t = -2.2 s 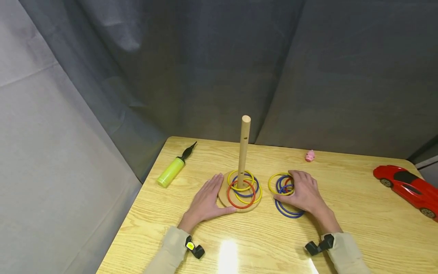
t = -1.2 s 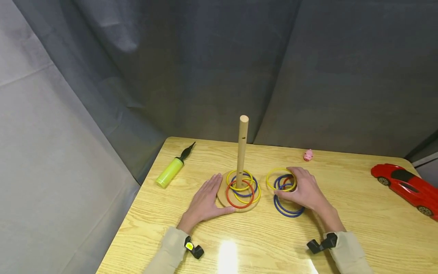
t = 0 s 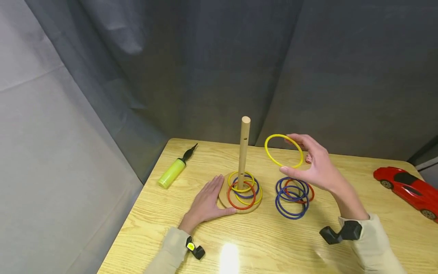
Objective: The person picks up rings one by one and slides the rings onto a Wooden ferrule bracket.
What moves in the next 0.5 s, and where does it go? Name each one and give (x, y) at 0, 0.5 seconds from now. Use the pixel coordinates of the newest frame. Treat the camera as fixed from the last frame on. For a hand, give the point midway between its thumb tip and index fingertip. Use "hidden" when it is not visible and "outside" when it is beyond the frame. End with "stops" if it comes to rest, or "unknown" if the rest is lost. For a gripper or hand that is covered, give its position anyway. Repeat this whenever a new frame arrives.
yellow plastic ring: (284, 151) (274, 126)
right hand: (288, 153) (279, 130)

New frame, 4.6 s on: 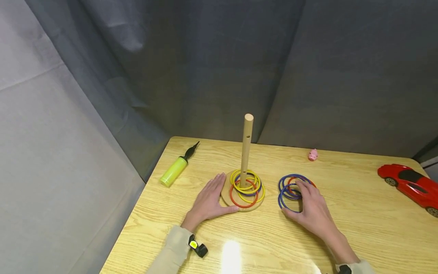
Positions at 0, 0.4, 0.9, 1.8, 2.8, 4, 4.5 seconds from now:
blue plastic ring: (296, 199) (295, 200) (294, 201) (294, 203) (293, 197) (288, 141) (276, 123)
right hand: (294, 195) (298, 195) (297, 199) (300, 203) (299, 197) (292, 142) (280, 126)

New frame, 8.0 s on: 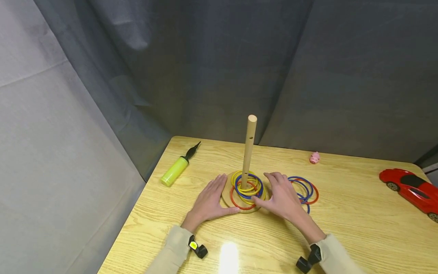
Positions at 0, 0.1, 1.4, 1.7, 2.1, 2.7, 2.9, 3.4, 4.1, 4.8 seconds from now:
blue plastic ring: (294, 190) (294, 190) (293, 191) (292, 190) (292, 190) (296, 185) (297, 184) (298, 183) (298, 172) (291, 150)
right hand: (264, 185) (271, 187) (297, 190) (297, 191) (297, 191) (300, 185) (300, 184) (301, 182) (300, 171) (292, 149)

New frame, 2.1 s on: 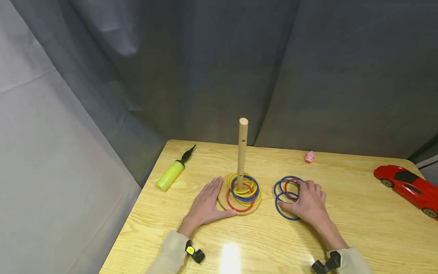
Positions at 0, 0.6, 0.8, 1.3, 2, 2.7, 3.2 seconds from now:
blue plastic ring: (288, 190) (292, 185) (292, 184) (293, 183) (292, 172) (283, 151) (272, 133)
right hand: (293, 191) (296, 185) (295, 184) (296, 182) (294, 172) (285, 150) (275, 134)

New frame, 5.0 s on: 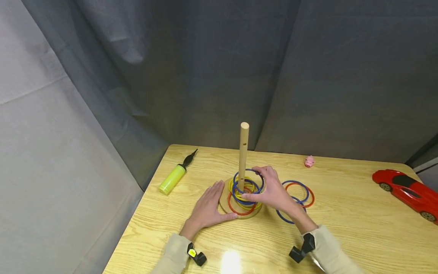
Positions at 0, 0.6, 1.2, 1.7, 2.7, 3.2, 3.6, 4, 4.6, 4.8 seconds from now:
blue plastic ring: (248, 183) (248, 191) stops
blue plastic ring: (295, 192) (295, 192) (295, 192) (295, 192) (294, 191) (293, 191) (293, 192) (294, 192) (293, 181) (289, 178)
right hand: (252, 181) (253, 186) (273, 191) (294, 186) (300, 190) (299, 190) (299, 190) (299, 190) (298, 181) (295, 178)

